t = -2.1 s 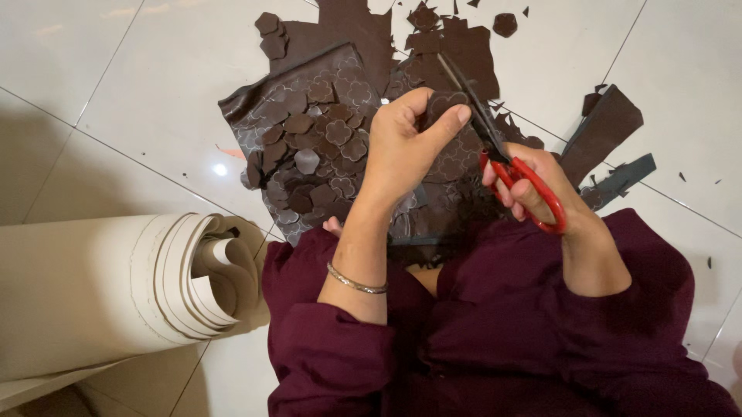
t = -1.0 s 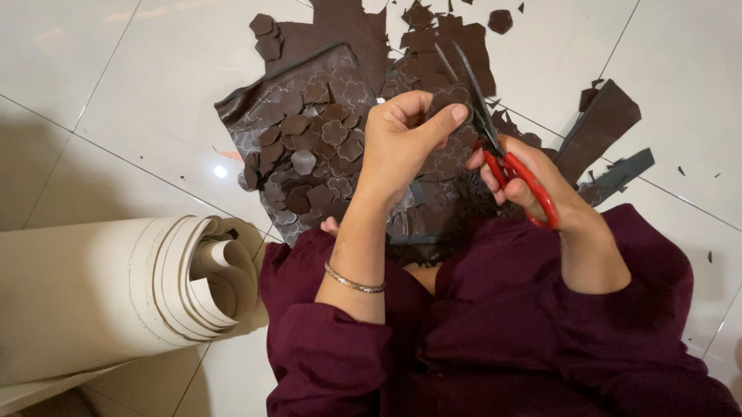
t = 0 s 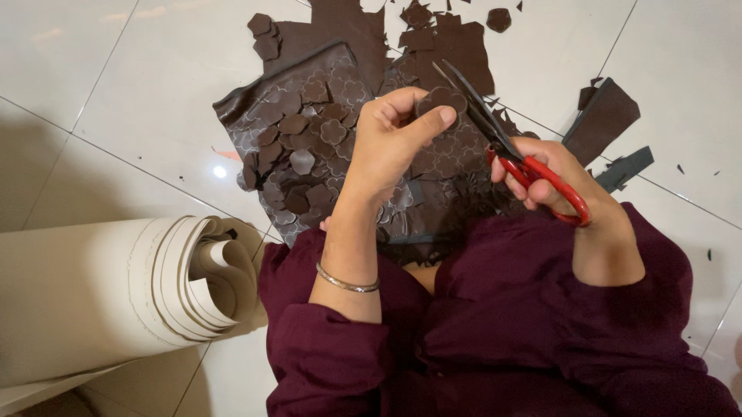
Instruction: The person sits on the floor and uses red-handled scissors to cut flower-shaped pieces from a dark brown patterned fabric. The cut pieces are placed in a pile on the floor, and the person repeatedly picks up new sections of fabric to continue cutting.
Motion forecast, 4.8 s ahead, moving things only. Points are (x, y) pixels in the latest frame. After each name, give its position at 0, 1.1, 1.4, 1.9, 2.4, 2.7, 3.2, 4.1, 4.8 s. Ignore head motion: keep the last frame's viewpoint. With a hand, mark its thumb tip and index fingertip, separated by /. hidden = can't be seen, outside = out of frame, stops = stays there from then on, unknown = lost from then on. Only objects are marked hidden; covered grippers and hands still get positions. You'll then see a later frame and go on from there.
red-handled scissors: (508, 153) (488, 146) (488, 146) (493, 107) (496, 55) (492, 57) (486, 67) (525, 67) (472, 203)
small brown fabric flower piece: (442, 108) (424, 102) (420, 103) (376, 96) hidden hidden hidden hidden hidden
small brown fabric flower piece: hidden hidden hidden hidden hidden hidden hidden (362, 72) (404, 347)
left hand: (448, 112)/(446, 117) (433, 107)/(425, 117) (430, 112)/(423, 118) (379, 111)/(379, 110) (304, 111)/(290, 82) (383, 120)/(394, 82) (385, 123)/(390, 101) (375, 81)/(367, 60) (407, 357)/(410, 346)
right hand: (552, 192)/(501, 181) (526, 187)/(475, 175) (527, 187)/(483, 179) (528, 140)/(475, 143) (515, 79)/(477, 106) (505, 77)/(471, 106) (495, 87)/(469, 115) (545, 65)/(491, 108) (487, 174)/(449, 207)

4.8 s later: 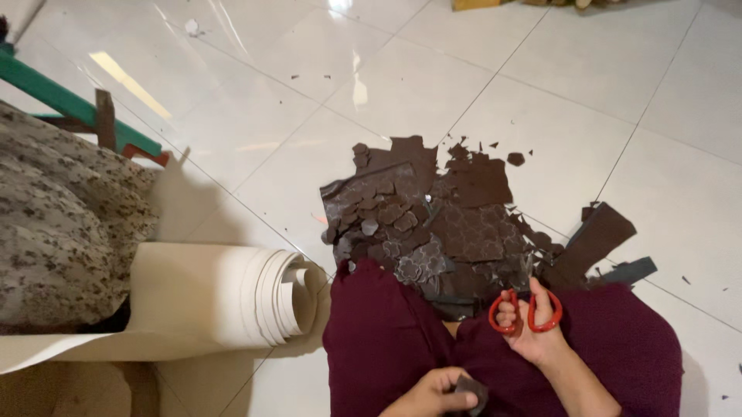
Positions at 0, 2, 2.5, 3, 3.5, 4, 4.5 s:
red-handled scissors: (524, 297) (518, 281) (516, 283) (514, 284) (504, 241) (476, 234) (484, 234)
small brown fabric flower piece: (470, 394) hidden hidden hidden (425, 175) (456, 187) (467, 202)
right hand: (534, 279)/(507, 297) (510, 263)/(499, 276) (507, 266)/(497, 278) (508, 267)/(495, 280) (501, 244)/(485, 257) (475, 242)/(464, 244) (490, 245)/(471, 249)

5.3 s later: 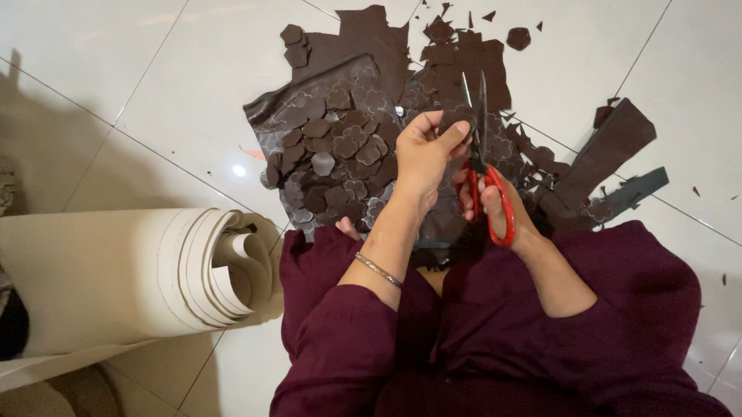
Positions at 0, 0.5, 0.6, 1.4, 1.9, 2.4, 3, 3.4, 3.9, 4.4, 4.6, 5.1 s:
red-handled scissors: (479, 166) (480, 164) (481, 163) (492, 163) (489, 168) (486, 166) (497, 155) (491, 165) stops
left hand: (464, 123)/(459, 117) (462, 122)/(458, 115) (461, 121)/(457, 115) (460, 124)/(448, 106) (463, 126)/(453, 110) (467, 126)/(461, 109) (462, 124)/(459, 116) (469, 127)/(464, 124) stops
right hand: (493, 189)/(458, 181) (498, 188)/(463, 182) (500, 186)/(467, 183) (515, 186)/(484, 190) (515, 187)/(474, 191) (512, 191)/(471, 192) (517, 184)/(480, 180) (513, 199)/(471, 181) (514, 198)/(470, 181) (521, 198)/(478, 189) stops

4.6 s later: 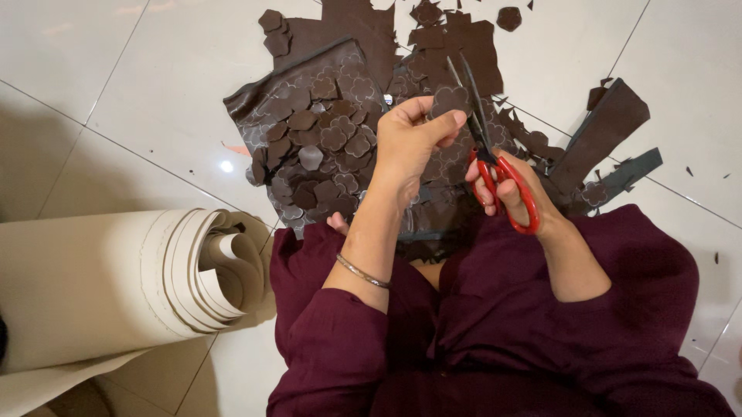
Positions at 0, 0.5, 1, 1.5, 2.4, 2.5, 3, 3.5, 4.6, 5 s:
red-handled scissors: (486, 154) (485, 153) (500, 142) (492, 159) (498, 162) (497, 160) (501, 156) (498, 153) (499, 161) (499, 164)
small brown fabric flower piece: (449, 104) (451, 104) (443, 104) (450, 123) (448, 121) (447, 118) (441, 112) (461, 124) (449, 124) (442, 125)
left hand: (460, 115)/(454, 111) (461, 113)/(456, 107) (448, 113)/(448, 108) (457, 130)/(457, 134) (453, 122)/(448, 135) (453, 121)/(447, 133) (448, 118)/(443, 121) (462, 130)/(457, 135) (451, 127)/(448, 134) (450, 129)/(445, 136)
right hand: (513, 186)/(473, 178) (512, 187)/(473, 180) (516, 176)/(479, 168) (515, 195)/(475, 176) (531, 189)/(489, 190) (533, 190)/(490, 192) (530, 184)/(494, 188) (530, 193)/(477, 172) (539, 192)/(494, 195) (535, 192)/(496, 197)

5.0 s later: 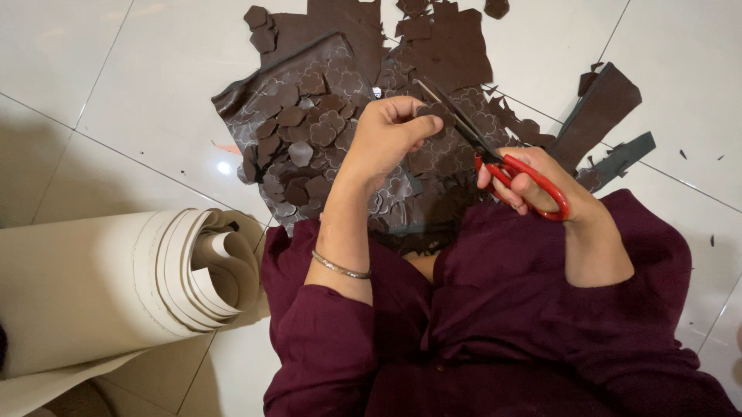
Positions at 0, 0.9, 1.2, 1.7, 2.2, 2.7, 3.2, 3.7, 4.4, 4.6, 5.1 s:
red-handled scissors: (488, 154) (518, 112) (510, 113) (498, 129) (478, 151) (460, 161) (467, 166) (480, 150) (504, 120) (521, 141) (560, 111)
brown fabric sheet with flower outlines: (449, 140) (449, 140) (449, 140) (449, 140) (449, 140) (449, 140) (449, 140) (448, 129) (447, 112) (458, 114) (465, 82)
left hand: (438, 121)/(434, 127) (415, 153)/(396, 137) (410, 151)/(394, 124) (418, 160)/(404, 126) (436, 154)/(433, 148) (446, 177)/(365, 111) (343, 266)/(219, 181) (331, 142)/(280, 74) (396, 81)/(347, 81) (410, 85)/(409, 94) (429, 108)/(420, 81)
right hand: (524, 180)/(488, 187) (522, 116)/(498, 144) (511, 122)/(492, 147) (482, 138)/(488, 158) (462, 159)/(491, 180) (457, 176)/(476, 173) (467, 185)/(489, 181) (440, 208)/(463, 195) (496, 137)/(514, 124) (516, 129)/(526, 128) (514, 131)/(528, 118)

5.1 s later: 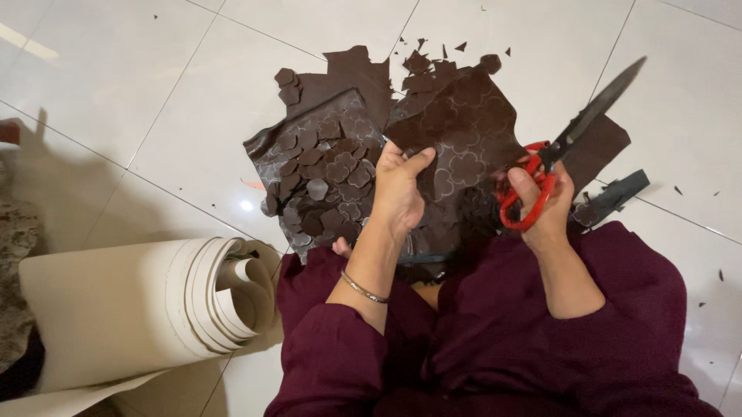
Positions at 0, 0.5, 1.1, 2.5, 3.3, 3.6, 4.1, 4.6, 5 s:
red-handled scissors: (552, 155) (580, 157) (508, 167) (484, 196) (488, 197) (489, 198) stops
brown fabric sheet with flower outlines: (459, 132) (496, 164) (411, 91) (455, 107) (455, 110) (449, 111) (457, 113) stops
left hand: (434, 153)/(425, 131) (449, 178)/(455, 170) (410, 133)/(408, 120) (452, 160)/(443, 144) (454, 163)/(446, 125) (455, 162)/(444, 127) (459, 165)/(449, 136) (464, 173)/(451, 134) (451, 154)/(446, 131)
right hand: (511, 173)/(524, 161) (536, 170)/(555, 150) (491, 179)/(489, 179) (493, 217)/(472, 218) (498, 215)/(487, 227) (498, 215)/(492, 230) (501, 217)/(489, 233) (502, 217)/(482, 229) (496, 221)/(483, 232)

